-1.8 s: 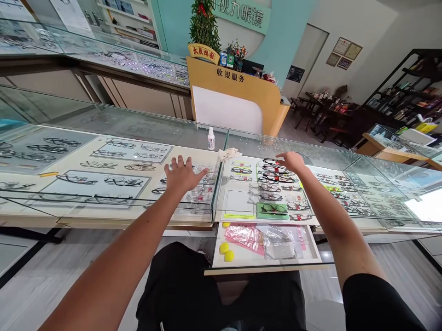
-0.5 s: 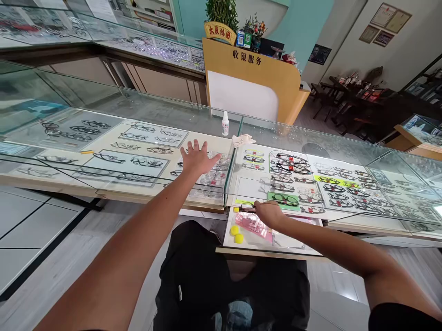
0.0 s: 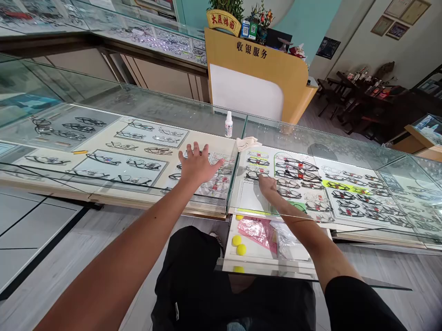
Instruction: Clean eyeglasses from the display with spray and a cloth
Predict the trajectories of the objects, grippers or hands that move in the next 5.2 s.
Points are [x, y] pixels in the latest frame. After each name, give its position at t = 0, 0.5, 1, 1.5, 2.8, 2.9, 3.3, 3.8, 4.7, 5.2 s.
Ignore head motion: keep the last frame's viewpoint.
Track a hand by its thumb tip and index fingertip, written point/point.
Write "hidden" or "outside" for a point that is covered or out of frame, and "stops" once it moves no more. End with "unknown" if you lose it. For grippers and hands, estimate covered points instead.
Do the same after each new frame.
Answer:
dark-framed eyeglasses: [297, 165] [297, 165] [297, 165] [296, 163] [249, 215] [249, 208] [253, 189] stops
black eyeglasses with red tag: [300, 176] [300, 176] [300, 176] [300, 176] [300, 176] [300, 176] [300, 176] [300, 176] [300, 174] [278, 206]
right hand: [256, 189]/[259, 183] [255, 182]/[258, 177] [245, 246]/[252, 245] [308, 163]/[306, 160] [258, 218]/[257, 217] [257, 209]/[257, 208] [258, 190]/[257, 190] [257, 195]/[257, 190] [309, 176]/[306, 172] [289, 207]/[285, 203]

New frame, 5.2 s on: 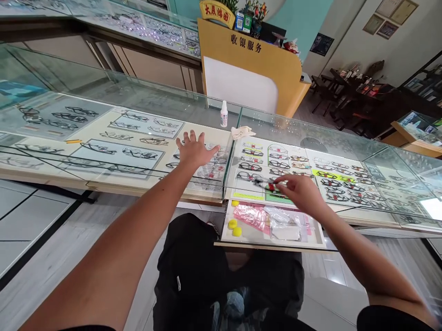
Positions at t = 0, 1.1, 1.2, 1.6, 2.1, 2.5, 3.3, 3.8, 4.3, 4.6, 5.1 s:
black eyeglasses with red tag: [268, 185] [248, 187] [248, 187] [249, 192] stops
drawer with plastic bags and yellow pieces: [273, 224] [273, 224] [273, 224] [273, 224] [272, 225] [270, 220] [266, 214] stops
white drawer with red stickers: [190, 200] [190, 200] [190, 200] [190, 200] [190, 200] [190, 200] [190, 200] [190, 200] [163, 197] stops
left hand: [219, 146]/[202, 133] [219, 145]/[202, 133] [219, 145]/[202, 133] [219, 145]/[202, 133] [218, 146]/[202, 134] [214, 151]/[209, 143] [194, 172]/[196, 165] [177, 199]/[176, 201] [187, 197]/[186, 199] stops
right hand: [277, 184]/[274, 183] [250, 188]/[252, 188] [251, 189]/[252, 188] [250, 219]/[256, 217] [286, 227]/[289, 229] [295, 210]/[295, 211] [282, 185]/[283, 174] [273, 200]/[279, 173] [273, 195]/[278, 172] stops

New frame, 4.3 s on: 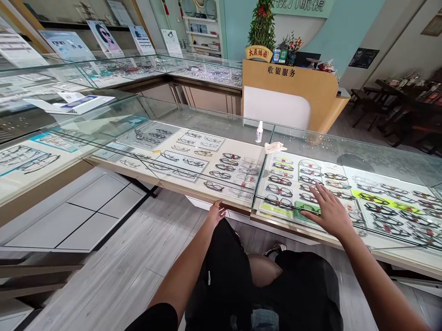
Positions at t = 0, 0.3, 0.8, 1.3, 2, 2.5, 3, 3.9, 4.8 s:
white drawer with red stickers: [206, 198] [206, 196] [206, 196] [202, 201] [200, 208] [196, 213] [196, 215] [192, 219] [192, 219]
cream cleaning cloth: [274, 147] [274, 147] [274, 147] [274, 147] [274, 147] [274, 147] [274, 147] [270, 149] [216, 177]
left hand: [222, 200]/[221, 203] [223, 200]/[222, 203] [223, 200]/[222, 204] [220, 207]/[218, 212] [178, 201]/[183, 195] [172, 208]/[182, 203] [169, 214]/[180, 207] [161, 223]/[173, 217] [162, 223]/[173, 215]
right hand: [303, 209]/[310, 186] [303, 208]/[310, 187] [304, 206]/[311, 187] [305, 205]/[311, 186] [251, 195]/[259, 165] [233, 190]/[244, 168] [234, 189]/[235, 175] [270, 151]/[269, 146] [221, 181]/[215, 178]

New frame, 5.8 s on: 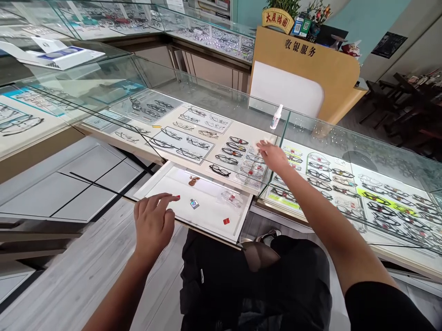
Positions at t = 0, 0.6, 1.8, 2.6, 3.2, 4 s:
cream cleaning cloth: [263, 146] [262, 169] [254, 134] stops
clear pink eyeglasses: [249, 181] [249, 181] [246, 179] [235, 188] [299, 182] [310, 183]
right hand: [262, 151]/[256, 145] [261, 180]/[253, 172] [246, 189]/[244, 187] [244, 193]/[240, 192] [311, 183]/[308, 186] [323, 185]/[321, 185]

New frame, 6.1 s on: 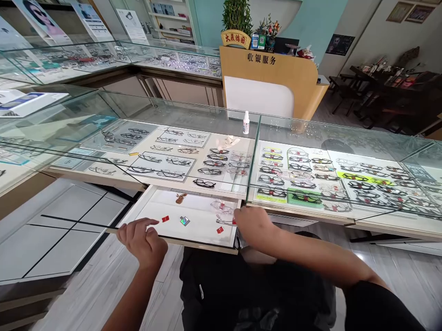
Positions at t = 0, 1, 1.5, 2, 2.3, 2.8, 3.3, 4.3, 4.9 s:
clear eyeglasses with red tag: [226, 217] [292, 164] stops
clear-framed eyeglasses: [238, 168] [238, 168] [238, 168] [238, 168] [237, 168] [235, 167] [220, 207] [292, 154] [301, 160]
left hand: [155, 228]/[159, 224] [152, 226]/[157, 227] [151, 227]/[159, 224] [151, 227]/[158, 225] [151, 225]/[159, 223] [153, 224]/[160, 223] [155, 223]/[159, 223] [159, 220]/[159, 219] [231, 184]/[230, 182]
right hand: [245, 226]/[238, 217] [298, 161]/[297, 162] [246, 209]/[245, 207] [228, 183]/[230, 174] [227, 179]/[232, 174] [224, 179]/[228, 174] [247, 221]/[235, 209] [301, 156]/[301, 155] [327, 180]/[330, 176]

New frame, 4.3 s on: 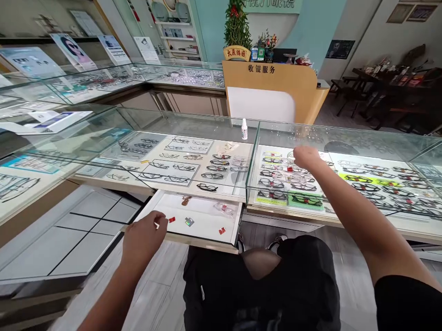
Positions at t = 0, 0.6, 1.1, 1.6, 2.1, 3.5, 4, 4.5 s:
clear-framed eyeglasses: [289, 157] [297, 163] stops
transparent gray eyeglasses: [238, 167] [238, 167] [237, 168] [237, 169] [225, 205] [299, 151] [300, 155] [300, 155]
left hand: [164, 221]/[164, 221] [231, 188]/[231, 187] unknown
right hand: [297, 160]/[297, 159] [323, 182]/[327, 178] stops

